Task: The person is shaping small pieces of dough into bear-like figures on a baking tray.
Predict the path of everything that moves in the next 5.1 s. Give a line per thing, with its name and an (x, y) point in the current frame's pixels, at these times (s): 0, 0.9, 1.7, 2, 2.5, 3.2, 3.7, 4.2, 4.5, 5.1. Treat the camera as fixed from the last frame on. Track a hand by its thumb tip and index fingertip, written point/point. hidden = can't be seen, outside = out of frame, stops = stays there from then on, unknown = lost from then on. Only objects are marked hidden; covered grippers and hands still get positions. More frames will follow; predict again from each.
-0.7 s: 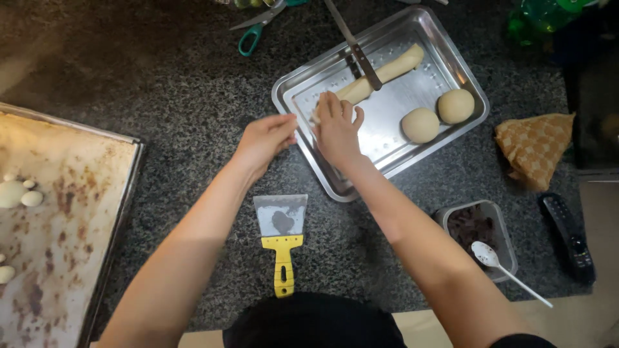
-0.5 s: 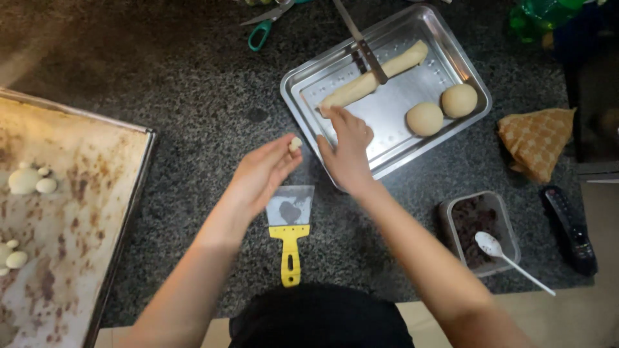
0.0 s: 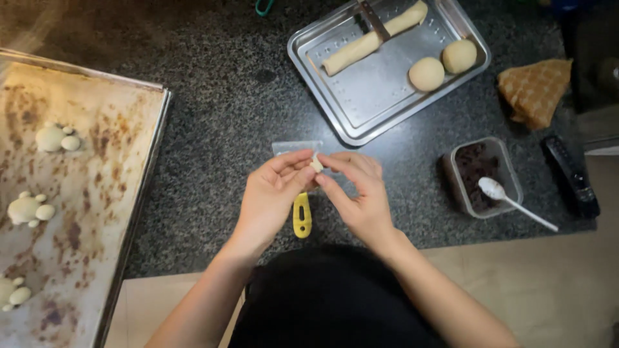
small dough piece: (316, 165) (315, 203) (312, 209) (310, 221) (314, 209) (313, 213) (309, 208) (308, 209) (312, 207) (303, 207)
left hand: (310, 169)/(314, 154) (307, 213)/(305, 200) (301, 219)/(300, 199) (295, 215)/(300, 199) (309, 220)/(315, 208) (299, 216)/(300, 184) (312, 223)/(306, 196) (305, 217)/(303, 203) (307, 216)/(312, 206) (308, 217)/(320, 204)
right hand: (321, 180)/(322, 160) (323, 217)/(316, 201) (319, 220)/(319, 207) (323, 227)/(318, 207) (325, 217)/(322, 210) (326, 216)/(318, 209) (321, 215)/(308, 207) (319, 217)/(311, 208) (318, 217)/(324, 198) (316, 220)/(317, 213)

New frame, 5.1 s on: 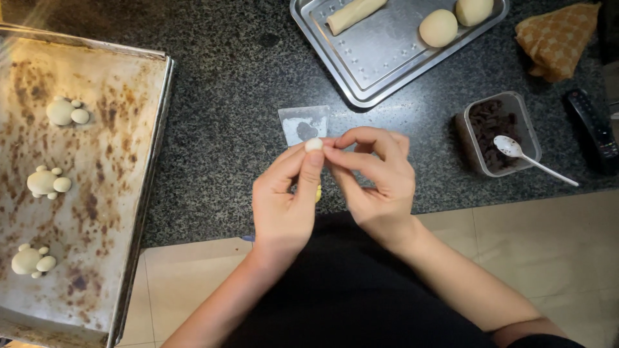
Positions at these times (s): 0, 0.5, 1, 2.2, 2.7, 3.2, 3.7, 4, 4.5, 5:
small dough piece: (313, 146) (328, 152) (327, 156) (205, 180) (94, 134) (91, 125) (88, 117) (86, 114) (83, 110) (83, 110)
large stained baking tray: (63, 184) (63, 184) (63, 184) (63, 184) (63, 184) (63, 184) (63, 184) (63, 184) (63, 184) (102, 183)
left hand: (319, 153)/(331, 143) (327, 166)/(334, 151) (317, 162)/(333, 161) (242, 183)/(235, 160) (126, 137)/(117, 131) (134, 120)/(118, 116) (134, 117)/(107, 113) (134, 122)/(110, 117) (98, 191)/(82, 190) (118, 279)/(123, 279)
right hand: (328, 161)/(328, 151) (334, 160)/(323, 145) (329, 174)/(321, 145) (247, 185)/(243, 170) (185, 164)/(182, 136) (191, 163)/(189, 141) (190, 165)/(191, 144) (192, 163)/(192, 143) (225, 153)/(237, 142) (219, 141)/(226, 139)

